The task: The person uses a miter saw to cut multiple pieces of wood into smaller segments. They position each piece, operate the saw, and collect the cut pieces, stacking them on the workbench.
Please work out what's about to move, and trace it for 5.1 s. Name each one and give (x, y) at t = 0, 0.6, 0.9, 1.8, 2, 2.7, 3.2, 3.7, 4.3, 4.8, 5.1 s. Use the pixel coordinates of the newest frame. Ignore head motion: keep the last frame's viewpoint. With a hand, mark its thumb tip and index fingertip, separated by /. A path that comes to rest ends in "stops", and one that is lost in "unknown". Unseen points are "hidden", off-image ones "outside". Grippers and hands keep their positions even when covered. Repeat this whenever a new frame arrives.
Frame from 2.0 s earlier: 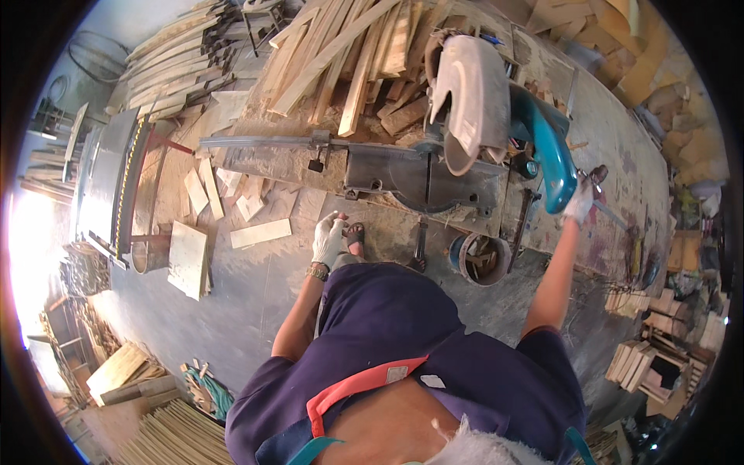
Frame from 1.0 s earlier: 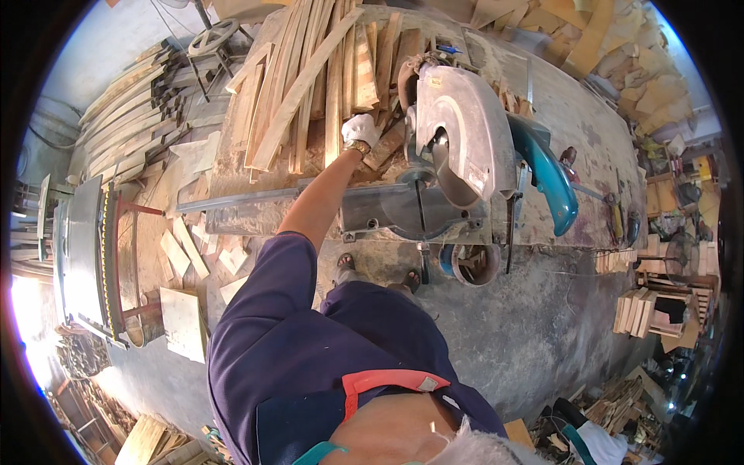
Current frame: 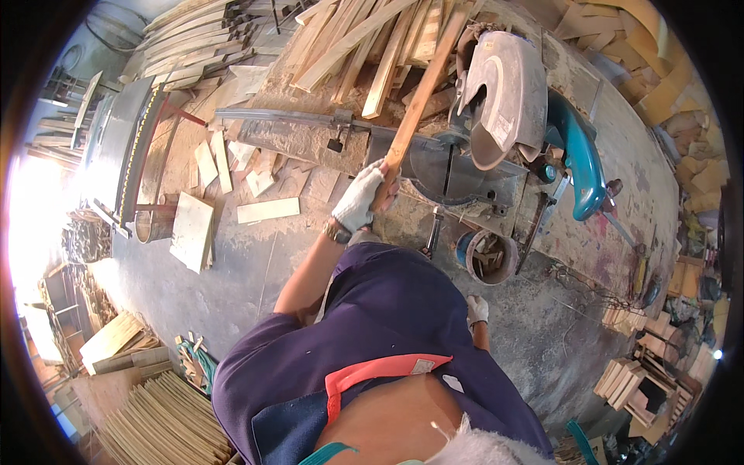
miter saw with teal handle: (535, 116) (535, 116) (535, 116) (535, 116) (535, 116) (520, 103) (525, 111) stops
long wooden strip: (421, 99) (539, 297) (451, 179) (459, 158) (461, 158) (454, 164) (458, 167) (473, 249) (509, 270) (486, 271) (484, 282)
left hand: (384, 164)/(393, 167) (410, 235)/(418, 222) (405, 175)/(415, 164) (402, 144)/(401, 124) (403, 142)/(402, 123) (401, 151)/(400, 124) (391, 157)/(380, 128) (362, 212)/(360, 211) (372, 223)/(371, 213) (396, 244)/(394, 237) (423, 244)/(426, 228)
right hand: (468, 295)/(466, 296) (461, 293)/(461, 294) (457, 292)/(455, 292) (644, 206)/(639, 187) (618, 130)/(616, 115) (582, 122)/(592, 102) (616, 173)/(608, 163) (489, 241)/(481, 238) (486, 258)/(481, 254) (492, 288)/(500, 282) (457, 267)/(463, 260)

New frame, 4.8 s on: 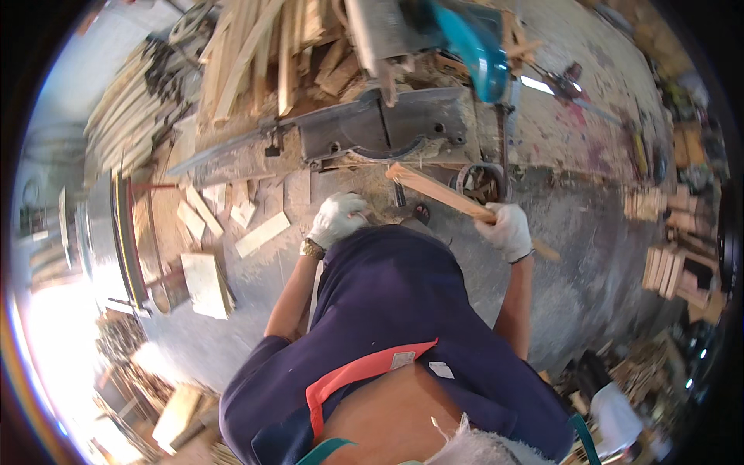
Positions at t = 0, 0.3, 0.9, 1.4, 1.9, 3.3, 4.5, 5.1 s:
miter saw with teal handle: (424, 41) (424, 41) (424, 41) (424, 41) (421, 33) (410, 100) (419, 33) (419, 33)
long wooden strip: (465, 206) (469, 216) (401, 184) (406, 128) (394, 108) (329, 119) (451, 108) (444, 106)
short wooden slat: hidden hidden hidden hidden hidden hidden (424, 190) (532, 52)
left hand: (365, 216)/(361, 210) (387, 205)/(381, 189) (349, 231)/(340, 230) (346, 168)/(345, 158) (323, 127)/(313, 117) (304, 131)/(293, 118) (374, 193)/(375, 188) (389, 124)/(385, 112)
right hand: (479, 221)/(486, 211) (438, 213)/(442, 203) (468, 102)/(474, 92) (466, 23)/outside (459, 39)/outside (421, 179)/(442, 152) (450, 179)/(449, 177) (553, 52)/(572, 37)

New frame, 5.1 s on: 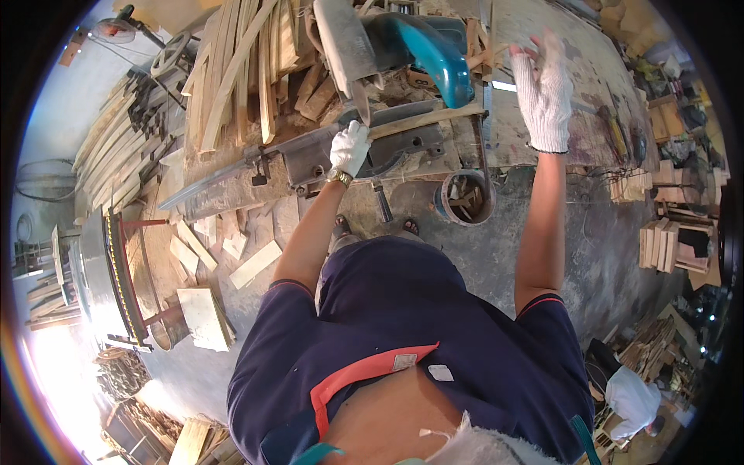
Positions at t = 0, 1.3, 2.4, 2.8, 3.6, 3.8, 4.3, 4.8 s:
miter saw with teal handle: (389, 52) (392, 95) (386, 53) (364, 53) stops
long wooden strip: (418, 120) (326, 137) (323, 151) (321, 246) (365, 317) (386, 318) (475, 243) (562, 157)
metal claw hammer: (484, 157) (484, 157) (484, 157) (484, 157) (484, 157) (487, 154) (571, 197) (602, 205)
small wooden offcut: hidden hidden (389, 122) (372, 131) hidden hidden hidden hidden
left hand: (369, 143)/(364, 131) (297, 155)/(289, 144) (295, 176)/(279, 162) (333, 276)/(328, 281) (377, 335)/(379, 345) (392, 343)/(392, 342) (465, 275)/(461, 276) (550, 177)/(543, 170)
right hand: (513, 52)/(531, 34) (439, 136)/(443, 97) (422, 57)/(427, 37) (386, 138)/(387, 125) (482, 186)/(480, 196) (461, 159)/(463, 168) (546, 217)/(541, 219) (583, 213)/(581, 218)

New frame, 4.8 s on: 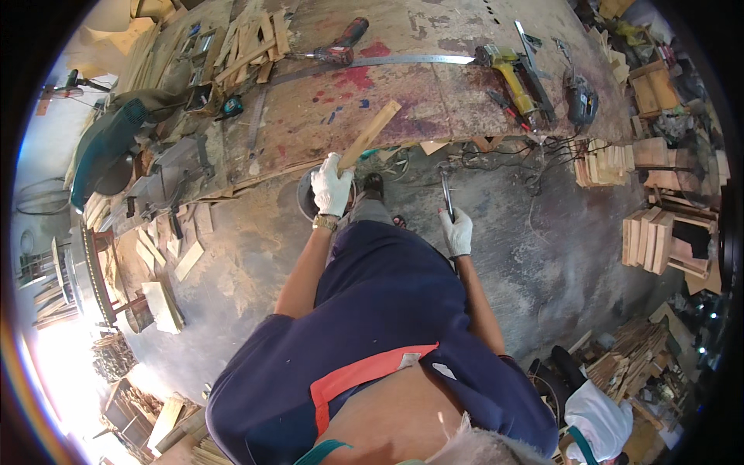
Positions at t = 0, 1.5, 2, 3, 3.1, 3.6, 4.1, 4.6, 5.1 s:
long wooden strip: (366, 137) (396, 88) (381, 85) (426, 44) stops
metal claw hammer: (448, 198) (441, 71) (468, 91) (470, 95) (469, 94) (470, 99) (468, 97) (475, 125) (475, 125)
short wooden slat: hidden (281, 29) (281, 29) (281, 29) (278, 28) (357, 54) (383, 69) (432, 34) (431, 38)
left hand: (350, 168)/(339, 161) (385, 114)/(365, 92) (372, 103)/(369, 101) (303, 40)/(286, 42) (287, 51)/(273, 53) (342, 90)/(353, 93) (370, 107)/(376, 104) (389, 81)/(371, 73) (258, 70)/(249, 62)
right hand: (440, 208)/(443, 214) (442, 90)/(450, 98) (468, 102)/(466, 117) (471, 102)/(466, 116) (470, 101)/(466, 116) (468, 103)/(465, 117) (458, 108)/(471, 107) (425, 61)/(435, 59) (431, 63)/(441, 48)

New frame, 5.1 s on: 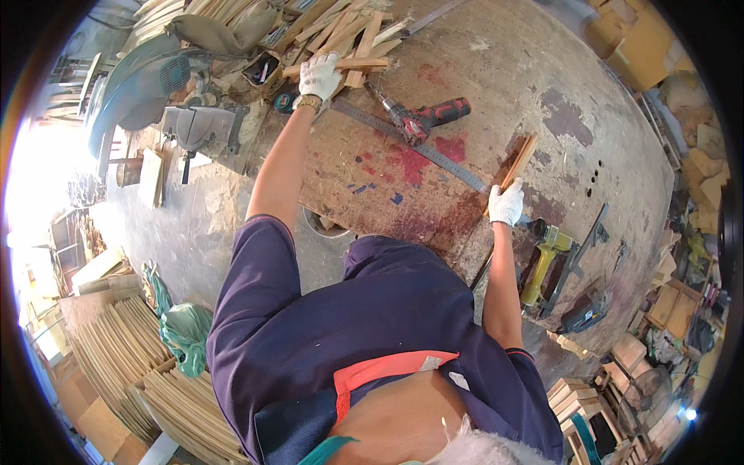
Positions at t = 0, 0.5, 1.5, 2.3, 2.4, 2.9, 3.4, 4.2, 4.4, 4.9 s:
metal claw hammer: (481, 270) (496, 245) (454, 208) (458, 207) (464, 198) (448, 192) (458, 191) (445, 194) (445, 167) (432, 154)
short wooden slat: (517, 166) (507, 180) stops
short wooden slat: (339, 65) (362, 129) (385, 220) (401, 219) (392, 222) (390, 221) (390, 220) (382, 209) stops
left hand: (337, 73)/(334, 56) (357, 131)/(354, 111) (394, 209)/(389, 207) (413, 220)/(398, 216) (410, 219)/(400, 228) (406, 219)/(395, 232) (404, 220)/(394, 231) (396, 204)/(379, 185) (403, 200)/(386, 170) (402, 198)/(387, 169)
right hand: (497, 185)/(519, 178) (495, 240)/(515, 238) (458, 220)/(465, 210) (460, 218)/(467, 204) (466, 212)/(471, 199) (452, 208)/(456, 194) (457, 209)/(462, 193) (449, 205)/(455, 193) (452, 181)/(456, 169) (444, 169)/(445, 158)

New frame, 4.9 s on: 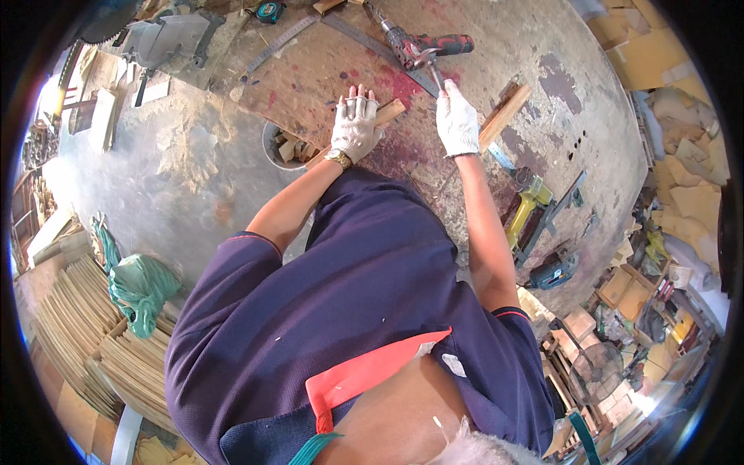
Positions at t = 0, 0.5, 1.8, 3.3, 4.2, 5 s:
metal claw hammer: (436, 76) (413, 121) (446, 182) stops
short wooden slat: (505, 117) (505, 117) (505, 117) (505, 117) (500, 127) (495, 133)
short wooden slat: (363, 128) (364, 127) (464, 100) (488, 121) (505, 139) (506, 135)
short wooden slat: hidden hidden outside (438, 33) (457, 111) (483, 133)
left hand: (382, 125)/(371, 92) (381, 127)/(371, 93) (457, 99)/(452, 81) (404, 71)/(410, 53) (442, 148)/(445, 131) outside
right hand: (439, 97)/(441, 88) (420, 131)/(424, 114) (440, 130)/(444, 124) (470, 144)/(488, 142) (470, 140)/(487, 137) (467, 160)/(492, 150)

